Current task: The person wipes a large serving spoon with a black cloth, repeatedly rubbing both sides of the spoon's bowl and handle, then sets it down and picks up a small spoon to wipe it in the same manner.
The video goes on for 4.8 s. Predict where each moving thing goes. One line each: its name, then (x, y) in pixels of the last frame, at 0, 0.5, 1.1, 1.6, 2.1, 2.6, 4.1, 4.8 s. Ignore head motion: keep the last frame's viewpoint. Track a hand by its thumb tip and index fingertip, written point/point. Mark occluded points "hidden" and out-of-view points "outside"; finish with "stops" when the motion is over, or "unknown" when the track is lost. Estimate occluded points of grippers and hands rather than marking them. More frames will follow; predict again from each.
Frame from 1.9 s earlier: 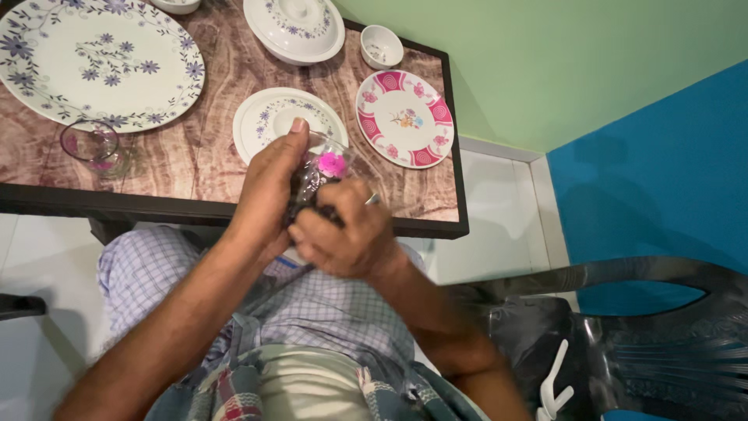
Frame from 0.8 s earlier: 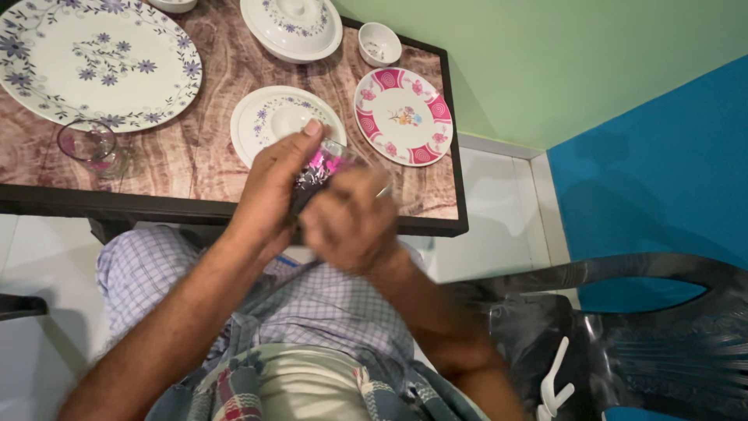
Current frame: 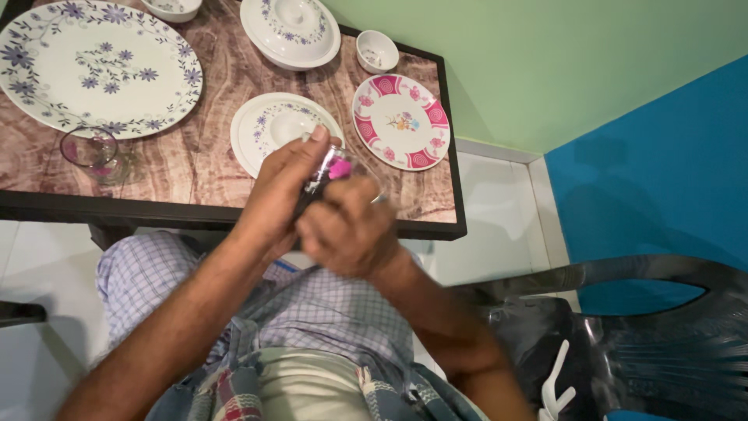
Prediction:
clear glass with pink flower print: (328, 178) (323, 181) (322, 179) (319, 180) (316, 181) (325, 192) (324, 181) (353, 205)
black frayed cloth: (309, 203) (307, 206) (318, 195) (322, 211) (319, 212) (355, 171) (317, 218) (356, 277)
left hand: (317, 131)/(341, 156) (304, 132)/(331, 146) (305, 128)/(339, 145) (297, 127)/(329, 140) (292, 127)/(336, 148) (316, 138)/(347, 159) (304, 138)/(341, 146) (385, 238)/(356, 167)
right hand: (304, 218)/(317, 209) (304, 215)/(317, 202) (311, 202)/(326, 192) (295, 228)/(307, 219) (297, 227)/(312, 221) (340, 177)/(358, 166) (311, 224)/(327, 210) (375, 191)/(353, 166)

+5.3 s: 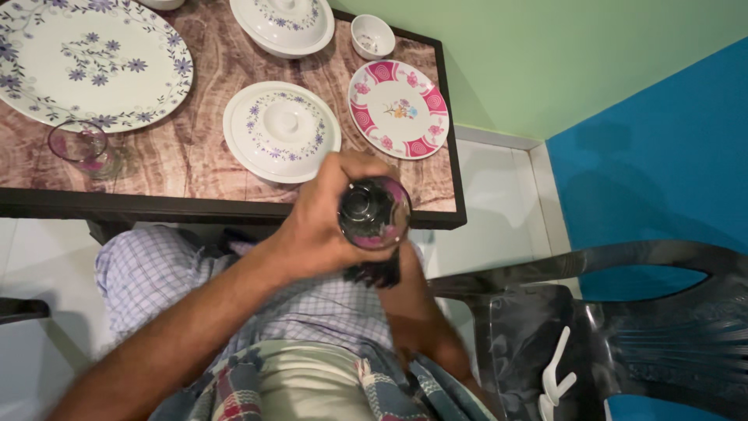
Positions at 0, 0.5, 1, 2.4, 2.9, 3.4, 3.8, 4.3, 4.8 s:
clear glass with pink flower print: (370, 210) (364, 190) (355, 194) (380, 167) (401, 173) (382, 169) stops
black frayed cloth: (374, 268) (360, 267) (370, 263) (464, 251) (466, 246) (456, 229) (449, 209) (415, 217) (291, 222)
left hand: (397, 242)/(373, 168) (399, 214)/(360, 151) (384, 226)/(353, 152) (382, 191)/(377, 153) (403, 196)/(397, 159) (390, 226)/(383, 189) (337, 220)/(333, 202) (260, 204)/(255, 192) (148, 252)/(147, 244)
right hand: (362, 179)/(349, 169) (386, 188)/(357, 164) (385, 187)/(352, 174) (489, 223)/(466, 224) (493, 218)/(473, 217) (482, 197)/(467, 203) (468, 178)/(437, 175) (427, 186)/(406, 171) (283, 171)/(280, 183)

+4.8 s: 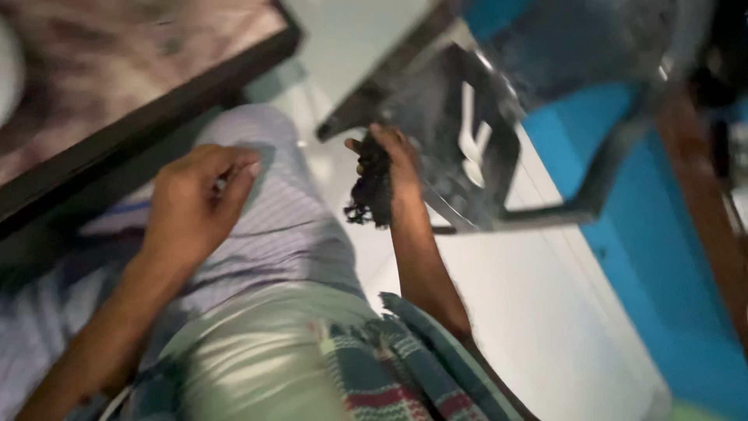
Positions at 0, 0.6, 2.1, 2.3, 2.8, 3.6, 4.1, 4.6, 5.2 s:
black frayed cloth: (374, 181) (458, 151) (330, 102) (328, 101) (371, 121) (471, 131) (534, 128) (492, 116) (489, 128)
large white serving spoon: (466, 126) (466, 126) (269, 53) (274, 42) (295, 21) (453, 110) (566, 241) (560, 242) (570, 239)
smaller white serving spoon: (479, 150) (479, 150) (349, 157) (354, 159) (350, 137) (342, 102) stops
left hand: (254, 169)/(253, 158) (219, 176)/(215, 164) (224, 8)/(219, 6) outside outside (323, 97)/(322, 100) (436, 149)/(455, 119) (442, 160)/(459, 115) (446, 159)/(465, 122)
right hand: (390, 125)/(379, 136) (442, 119)/(469, 120) (316, 117)/(318, 88) (324, 109)/(325, 85) (326, 84)/(327, 60) (483, 65)/(489, 62) (603, 92)/(609, 70) (495, 120)/(523, 100) (480, 137)/(500, 122)

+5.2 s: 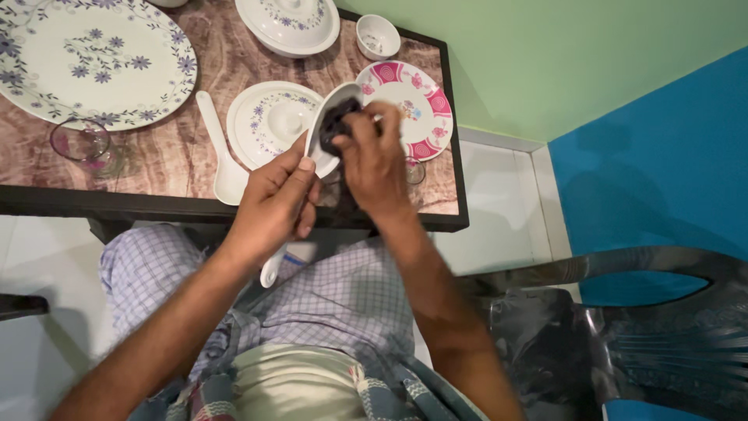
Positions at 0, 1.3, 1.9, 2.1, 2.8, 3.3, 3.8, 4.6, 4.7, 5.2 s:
black frayed cloth: (337, 126) (334, 146) (369, 123) (341, 142) (347, 139) (371, 125) (339, 153) (396, 112) (375, 121) (338, 138)
large white serving spoon: (310, 170) (320, 172) (328, 169) (324, 169) (321, 175) (327, 170) (321, 169) (332, 172) (333, 171) (320, 175)
left hand: (307, 162)/(319, 129) (320, 165)/(340, 143) (325, 163)/(341, 132) (324, 160)/(339, 128) (319, 165)/(336, 132) (324, 165)/(339, 131) (323, 163)/(338, 129) (334, 177)/(352, 149) (335, 177)/(352, 150) (325, 168)/(346, 152)
right hand: (333, 136)/(343, 119) (347, 153)/(352, 128) (369, 132)/(375, 106) (348, 151)/(350, 123) (350, 153)/(348, 139) (368, 134)/(374, 111) (344, 157)/(346, 132) (381, 124)/(373, 104) (377, 128)/(368, 106) (342, 141)/(351, 130)

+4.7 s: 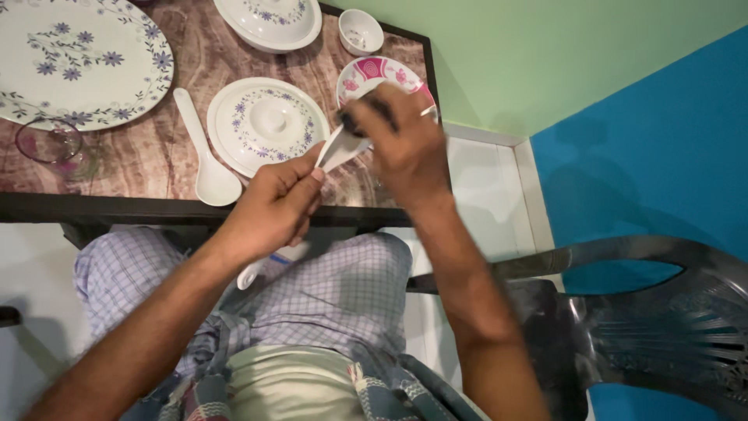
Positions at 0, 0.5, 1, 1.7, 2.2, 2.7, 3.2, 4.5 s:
black frayed cloth: (360, 117) (322, 135) (346, 135) (360, 108) (318, 148) (342, 115) (336, 100) (325, 133)
large white serving spoon: (319, 168) (305, 173) (313, 175) (314, 173) (304, 173) (305, 167) (317, 164) (306, 166)
left hand: (321, 175)/(337, 147) (310, 166)/(331, 149) (280, 150)/(332, 152) (283, 151)/(331, 143) (279, 142)/(321, 177) (276, 139)/(321, 136) (307, 158)/(331, 157) (306, 160)/(317, 124)
right hand: (362, 124)/(353, 102) (327, 138)/(336, 126) (342, 124)/(348, 111) (345, 113)/(359, 99) (322, 140)/(328, 131) (333, 121)/(339, 109) (330, 119)/(331, 96) (330, 144)/(334, 127)

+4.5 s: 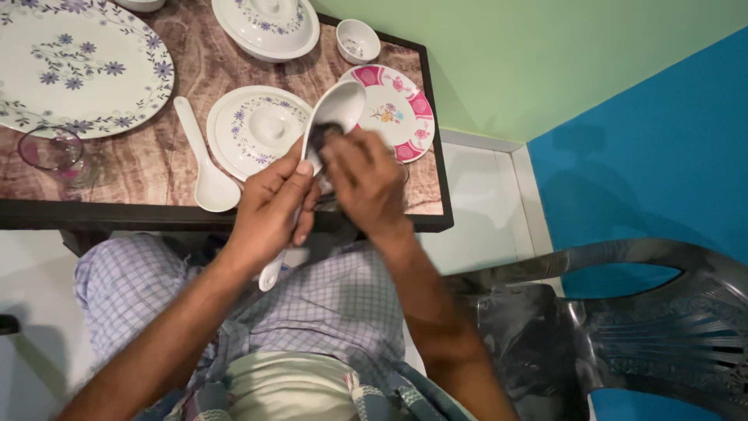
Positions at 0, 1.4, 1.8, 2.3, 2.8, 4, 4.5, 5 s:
black frayed cloth: (325, 140) (349, 114) (330, 125) (318, 160) (338, 133) (346, 106) (316, 131) (307, 137)
large white serving spoon: (306, 172) (315, 171) (305, 170) (297, 177) (312, 178) (301, 164) (293, 163) (288, 164)
left hand: (307, 166)/(318, 131) (317, 175)/(332, 147) (304, 165)/(320, 140) (267, 149)/(317, 135) (287, 158)/(318, 139) (298, 160)/(311, 128) (289, 155)/(301, 119) (286, 156)/(298, 120)
right hand: (330, 151)/(334, 135) (346, 136)/(329, 116) (334, 132)/(342, 124) (315, 149)/(323, 141) (317, 126)/(331, 119) (338, 121)/(341, 100) (323, 136)/(325, 125) (308, 147)/(313, 132)

